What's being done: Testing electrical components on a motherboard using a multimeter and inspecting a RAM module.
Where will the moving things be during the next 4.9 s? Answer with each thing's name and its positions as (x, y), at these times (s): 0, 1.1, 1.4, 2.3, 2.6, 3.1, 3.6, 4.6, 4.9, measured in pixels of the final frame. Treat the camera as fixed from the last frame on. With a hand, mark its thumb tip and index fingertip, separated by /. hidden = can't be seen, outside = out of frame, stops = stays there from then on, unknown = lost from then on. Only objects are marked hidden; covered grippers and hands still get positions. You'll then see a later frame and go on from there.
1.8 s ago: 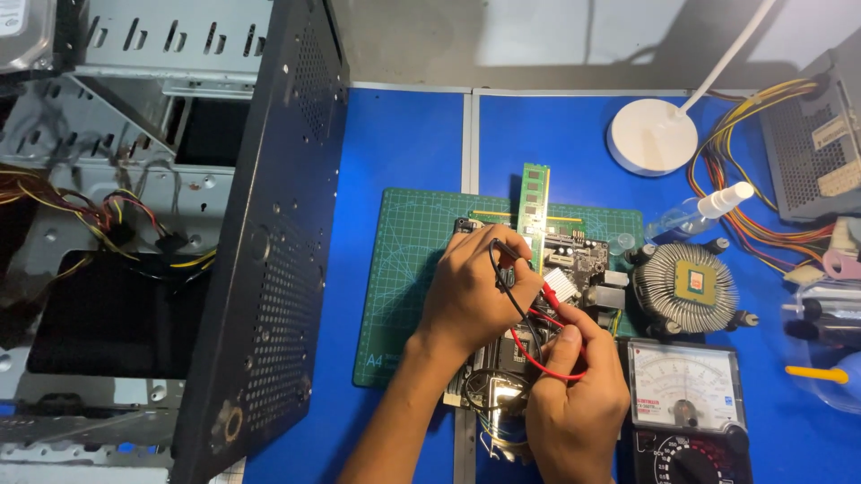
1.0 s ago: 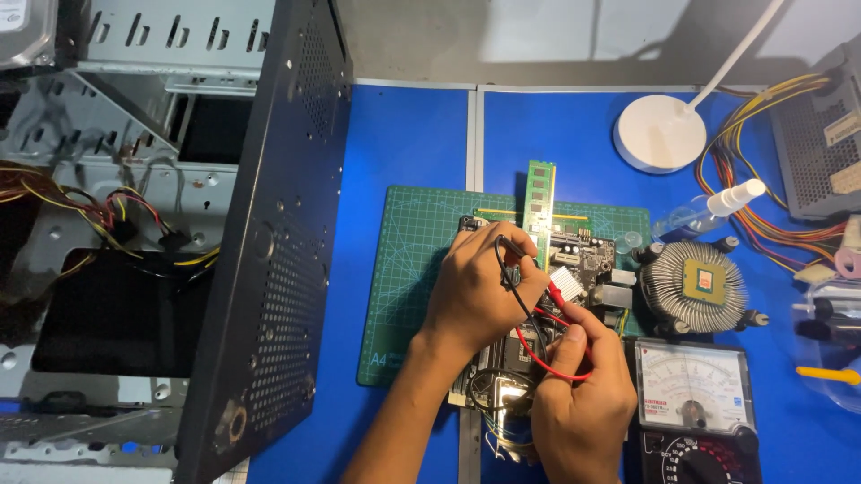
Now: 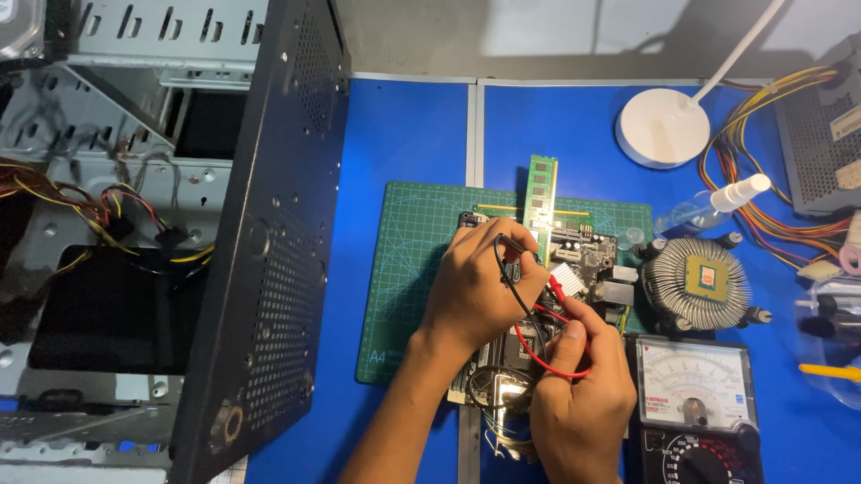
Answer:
left hand: (525, 260)/(526, 256) (529, 259)/(532, 253) (527, 258)/(531, 252) (526, 258)/(529, 252) (524, 258)/(527, 252) (526, 256)/(529, 251) (521, 246)/(527, 244) (516, 243)/(517, 239) (519, 246)/(519, 248)

